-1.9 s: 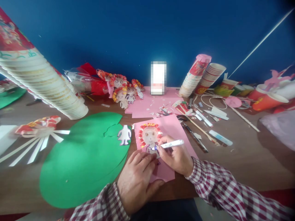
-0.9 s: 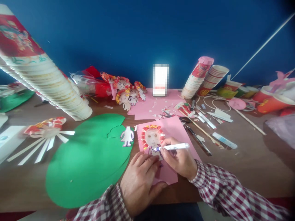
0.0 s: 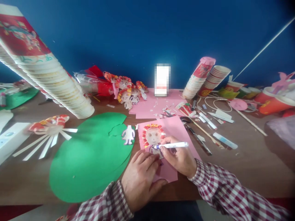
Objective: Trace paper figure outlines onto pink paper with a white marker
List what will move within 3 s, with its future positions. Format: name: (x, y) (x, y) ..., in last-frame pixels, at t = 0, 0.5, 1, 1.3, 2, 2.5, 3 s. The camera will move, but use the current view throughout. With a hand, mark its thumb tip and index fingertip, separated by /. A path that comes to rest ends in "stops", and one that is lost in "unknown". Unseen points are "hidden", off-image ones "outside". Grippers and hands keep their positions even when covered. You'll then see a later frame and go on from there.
white marker with blue tip: (172, 145) (171, 146) (179, 142) (180, 141) (185, 138) (192, 138) (188, 143)
left hand: (167, 182)/(163, 163) (167, 182)/(163, 163) (167, 182)/(163, 163) (166, 181)/(163, 163) (166, 180)/(163, 163) (146, 146)/(146, 137) (148, 128)/(143, 126)
right hand: (162, 148)/(162, 147) (162, 149)/(161, 147) (166, 144)/(167, 145) (168, 142)/(169, 145) (172, 139)/(173, 141) (182, 134)/(177, 131) (183, 137)/(178, 133)

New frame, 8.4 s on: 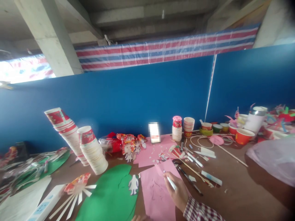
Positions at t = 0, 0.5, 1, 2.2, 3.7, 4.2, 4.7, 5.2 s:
white marker with blue tip: (171, 182) (170, 183) (173, 179) outside outside outside outside outside
white headless paper body cutout: (134, 185) (134, 185) (134, 185) (134, 185) (134, 188) (140, 186) (153, 195) (154, 193)
right hand: (166, 178)/(163, 178) (165, 178)/(163, 178) (167, 175)/(164, 174) (172, 215)/(162, 208) (174, 214)/(163, 209) (171, 216)/(163, 210) (171, 220)/(162, 211) (170, 218)/(161, 210)

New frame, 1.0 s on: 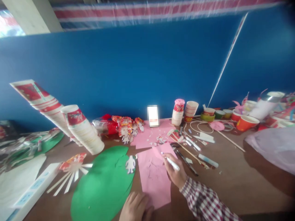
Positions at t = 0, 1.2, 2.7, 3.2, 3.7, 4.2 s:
white marker with blue tip: (171, 162) (168, 202) (169, 199) (168, 200) stops
white headless paper body cutout: (131, 164) (131, 164) (131, 168) (137, 166) (150, 174) (151, 173)
right hand: (166, 159)/(162, 157) (169, 194)/(159, 187) (170, 193)/(160, 187) (167, 194)/(159, 188) (167, 197)/(158, 189) (166, 196)/(158, 188)

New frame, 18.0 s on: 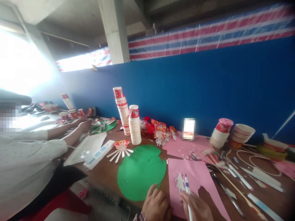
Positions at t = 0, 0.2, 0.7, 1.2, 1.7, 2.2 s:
white marker with blue tip: (188, 196) (196, 203) (208, 200) (208, 174) (203, 177) (200, 178)
left hand: (173, 206)/(169, 204) (172, 208)/(170, 207) (184, 203)/(184, 201) (178, 172)/(179, 172) (180, 187)/(184, 186) (182, 188)/(183, 187)
right hand: (186, 200)/(179, 195) (190, 199)/(185, 191) (200, 195)/(196, 186) (200, 171)/(197, 170) (194, 174)/(195, 177) (192, 175)/(191, 177)

